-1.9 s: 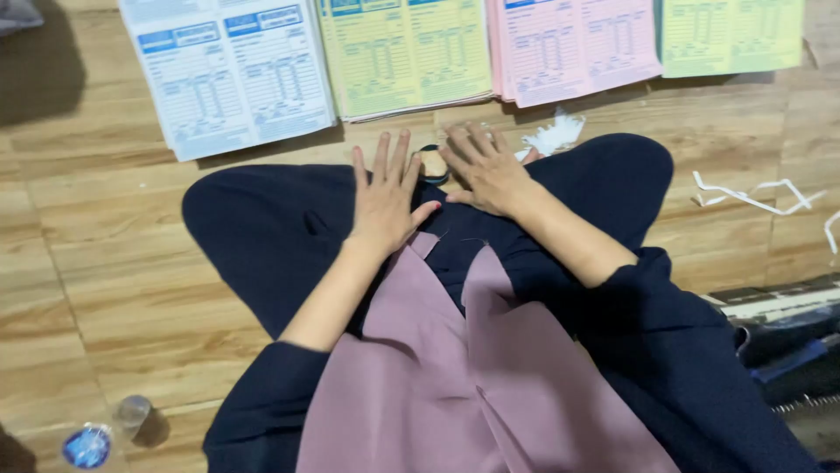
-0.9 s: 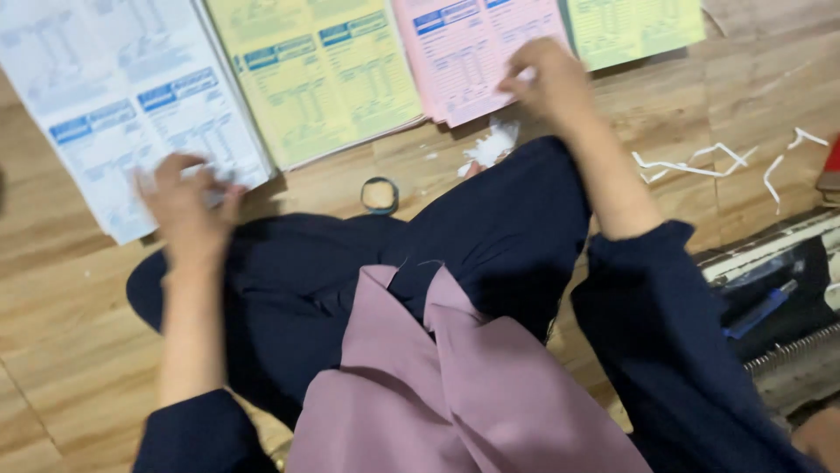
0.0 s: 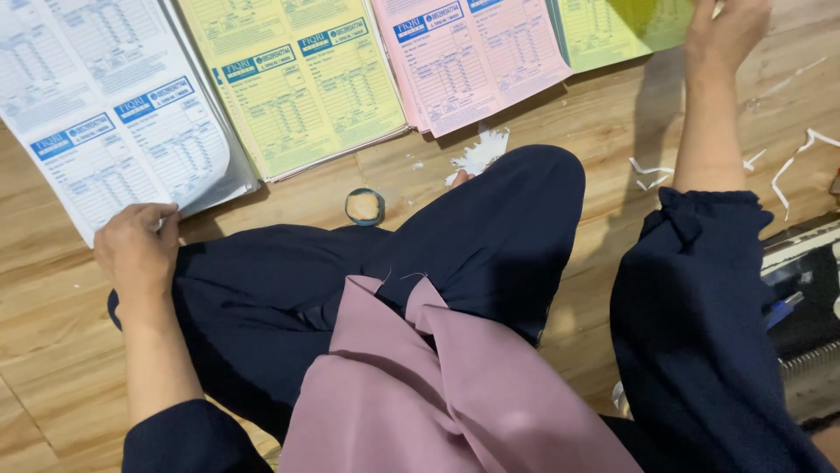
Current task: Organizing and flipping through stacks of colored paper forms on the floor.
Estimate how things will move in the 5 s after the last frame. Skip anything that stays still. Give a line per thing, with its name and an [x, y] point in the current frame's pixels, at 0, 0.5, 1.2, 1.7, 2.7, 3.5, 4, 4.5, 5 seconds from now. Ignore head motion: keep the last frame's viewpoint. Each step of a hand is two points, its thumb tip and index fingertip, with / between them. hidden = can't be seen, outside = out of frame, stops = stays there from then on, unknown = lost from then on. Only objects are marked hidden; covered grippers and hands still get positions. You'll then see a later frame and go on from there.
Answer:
yellow paper form: [630, 20] [626, 7] [647, 25] [584, 25] [451, 24] [278, 72] [283, 99] [294, 100] [269, 56]
pink paper form: [470, 59] [470, 59] [470, 59] [470, 59] [443, 92] [205, 95] [237, 159] [237, 159] [267, 88]
white paper form: [105, 105] [97, 122] [92, 113] [91, 114] [90, 134] [70, 159] [58, 160] [65, 160] [57, 165]
left hand: [171, 212]/[171, 209] [176, 213]/[174, 208] [175, 216]/[170, 224] [173, 213]/[160, 225] [176, 215]/[166, 222] [137, 209]/[140, 192] [141, 201]/[141, 188] [141, 205]/[146, 189] [128, 208]/[135, 194]
right hand: outside [625, 45]/[631, 47] [670, 34]/[693, 50] unknown

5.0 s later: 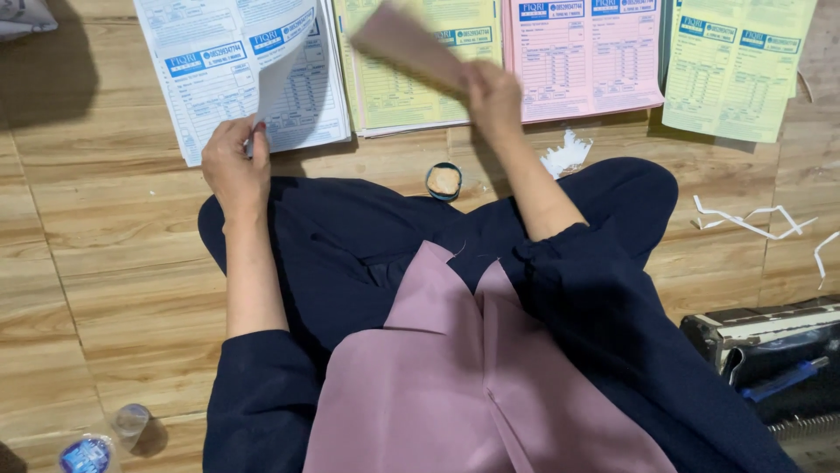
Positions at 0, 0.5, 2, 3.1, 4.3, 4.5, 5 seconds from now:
yellow paper form: [420, 18] hidden [442, 38] [442, 38] [442, 38] [442, 38] hidden
pink paper form: [409, 47] [536, 7] hidden hidden hidden hidden hidden
white paper form: [220, 68] [392, 40] hidden hidden hidden hidden hidden
white paper form: hidden [239, 41] [239, 41] [239, 41] outside outside [437, 38]
yellow paper form: [732, 66] [732, 66] [732, 66] [741, 59] [628, 25] [623, 31] [631, 37]
left hand: [253, 129]/[261, 117] [414, 98]/[436, 79] [386, 137]/[352, 82] [393, 129]/[358, 71] [250, 86]/[258, 53] [386, 35]/[396, 13] [435, 114]/[458, 90]
right hand: [464, 76]/[459, 74] [580, 2]/[571, 5] [464, 130]/[504, 52] [699, 116]/[711, 81] [578, 103]/[591, 88] [582, 101]/[582, 91] [584, 99]/[596, 93]

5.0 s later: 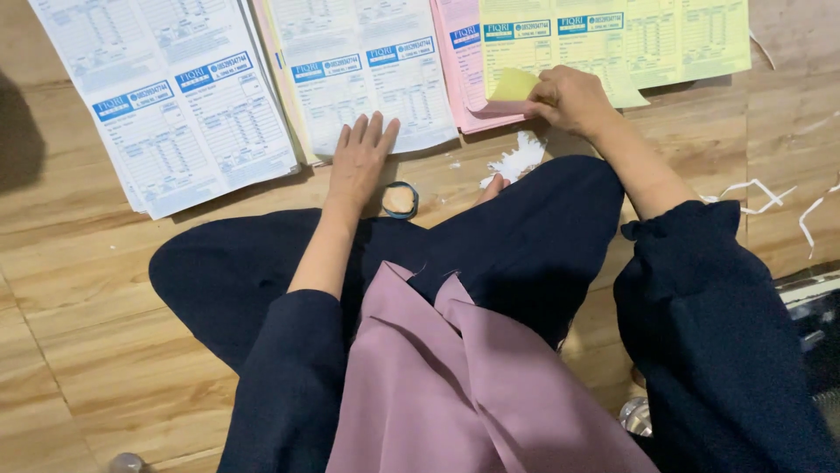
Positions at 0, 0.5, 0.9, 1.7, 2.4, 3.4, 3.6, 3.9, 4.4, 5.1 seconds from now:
yellow paper form: [556, 47] [565, 5] [353, 59] [352, 82] hidden hidden hidden hidden hidden hidden
pink paper form: [483, 102] [522, 20] [257, 74] [282, 85] [282, 85] hidden hidden hidden hidden hidden
white paper form: [168, 99] [168, 99] [155, 116] [131, 54] [381, 78] [357, 71] [354, 71] stops
left hand: [375, 146]/[392, 122] [279, 181]/[250, 116] [199, 186]/[205, 188] [177, 104]/[183, 98] [400, 166]/[394, 115] [383, 154]/[352, 102] [374, 165]/[326, 92] [346, 168]/[298, 106] [342, 161]/[286, 104] [344, 155]/[301, 119]
right hand: [523, 112]/[535, 103] [558, 12]/[550, 6] [336, 105]/[303, 102] [593, 77]/[616, 28] [659, 93]/[660, 70] [606, 52]/[616, 19] [476, 102]/[470, 32] [429, 144]/[423, 62] [429, 141]/[439, 72] [429, 141]/[425, 78]

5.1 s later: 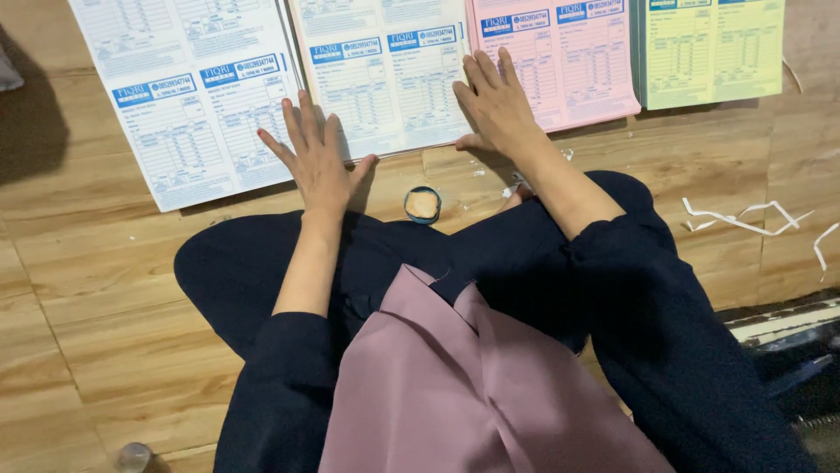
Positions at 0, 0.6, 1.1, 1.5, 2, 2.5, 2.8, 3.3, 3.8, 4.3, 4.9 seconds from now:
yellow paper form: [714, 50] [714, 50] [714, 50] [714, 50] [713, 46] [578, 47] [554, 47] [552, 32] [526, 14] [362, 66] [384, 82]
pink paper form: [556, 63] [556, 63] [556, 63] [556, 63] [556, 63] [556, 63] [556, 63] [516, 103] [480, 18] [438, 24] [302, 88]
left hand: [373, 157]/[333, 120] [429, 233]/[420, 198] [427, 230]/[417, 188] [251, 167]/[243, 174] [250, 170]/[228, 156] [249, 173]/[231, 159] [244, 181]/[228, 154] [238, 182]/[240, 165] [264, 176]/[241, 185] [249, 176]/[240, 182] [256, 177]/[242, 182]
right hand: [458, 147]/[459, 83] [452, 235]/[425, 194] [448, 225]/[428, 177] [667, 89]/[688, 56] [729, 91]/[730, 94] [574, 95]/[571, 104] [562, 130]/[576, 124] [561, 117]/[580, 102] [506, 33]/[520, 2] [362, 135]/[358, 131] [442, 163]/[453, 102]

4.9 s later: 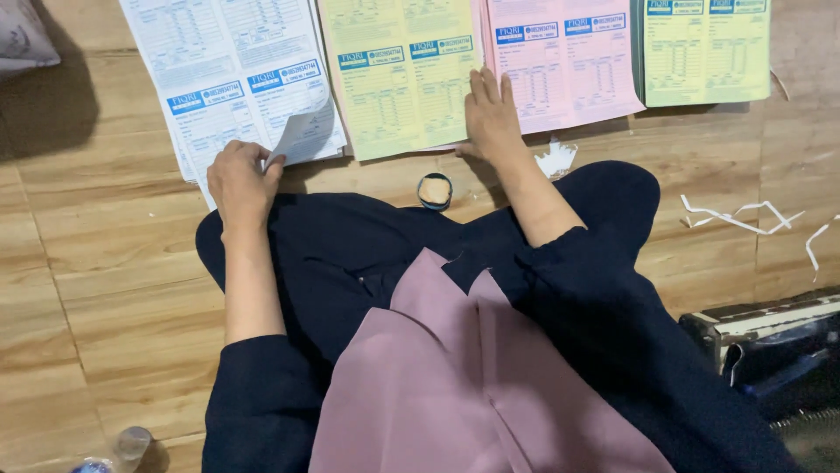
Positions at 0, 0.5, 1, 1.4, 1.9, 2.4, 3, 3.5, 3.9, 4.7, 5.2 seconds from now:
yellow paper form: [407, 74] [409, 70] [412, 63] [474, 64] [474, 64] hidden hidden hidden hidden hidden hidden
white paper form: [230, 87] [231, 87] [226, 82] [381, 49] [424, 62] [412, 63] [407, 59] [403, 64] [403, 64] hidden hidden
yellow paper form: [706, 50] [706, 50] [706, 50] [706, 50] [709, 72] [714, 60] [609, 42] [581, 51] [572, 17] [406, 55] [413, 64]
pink paper form: [564, 63] [564, 63] [564, 63] [564, 63] [564, 63] [564, 63] [564, 63] [538, 111] [571, 41] [327, 66] [340, 56]
white paper form: hidden hidden hidden [216, 76] [216, 76] [216, 76] [216, 76] [216, 76] [221, 73] [225, 89] [272, 52]
left hand: [280, 158]/[267, 163] [278, 161]/[266, 165] [263, 150]/[262, 148] [383, 92]/[412, 73] [432, 126]/[455, 103] [417, 126]/[444, 97] [439, 139]/[434, 98] [380, 140]/[376, 98] [268, 177]/[261, 134] [271, 153]/[247, 166] [302, 102]/[320, 68]
right hand: [456, 154]/[468, 97] [443, 143]/[453, 112] [446, 139]/[447, 89] [639, 67]/[653, 38] [687, 115]/[699, 90] [735, 92]/[744, 95] [591, 75]/[597, 90] [577, 109]/[578, 111] [602, 62]/[606, 33] [393, 104]/[384, 101] [405, 130]/[406, 91]

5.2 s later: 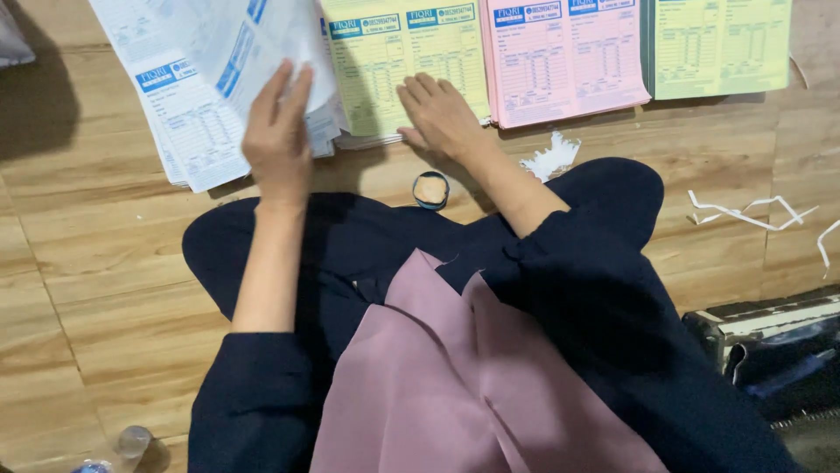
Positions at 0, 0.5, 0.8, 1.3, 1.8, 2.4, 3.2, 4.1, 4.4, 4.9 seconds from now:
pink paper form: [327, 61] [340, 50] [340, 50] [340, 50] [340, 50] [340, 50] hidden hidden hidden hidden
white paper form: [256, 53] [408, 62] [404, 66] [401, 67] [403, 68] [411, 49] stops
yellow paper form: [722, 46] [722, 46] [722, 46] [722, 46] [722, 46] [722, 46] [722, 46] [611, 14] [588, 40] [584, 32]
white paper form: [184, 112] [184, 112] [184, 112] [184, 112] [184, 112] [184, 112] [184, 112] [213, 42] [206, 46] [204, 44]
pink paper form: [567, 59] [567, 59] [567, 59] [567, 59] [567, 59] [567, 59] [567, 59] [567, 59] [567, 59] [536, 89]
left hand: [289, 107]/[306, 73] [431, 110]/[450, 94] [422, 106]/[367, 54] [383, 115]/[322, 101] [386, 150]/[348, 106] [446, 232]/[429, 187] [284, 189]/[257, 123] [263, 161]/[239, 167] stops
right hand: [400, 130]/[401, 90] [496, 99]/[511, 34] [458, 134]/[475, 66] [459, 137]/[484, 72] [458, 137]/[487, 80] [446, 237]/[438, 183] [715, 97]/[718, 70] [590, 54]/[601, 64] [578, 100]/[577, 106] [584, 98]/[582, 94]

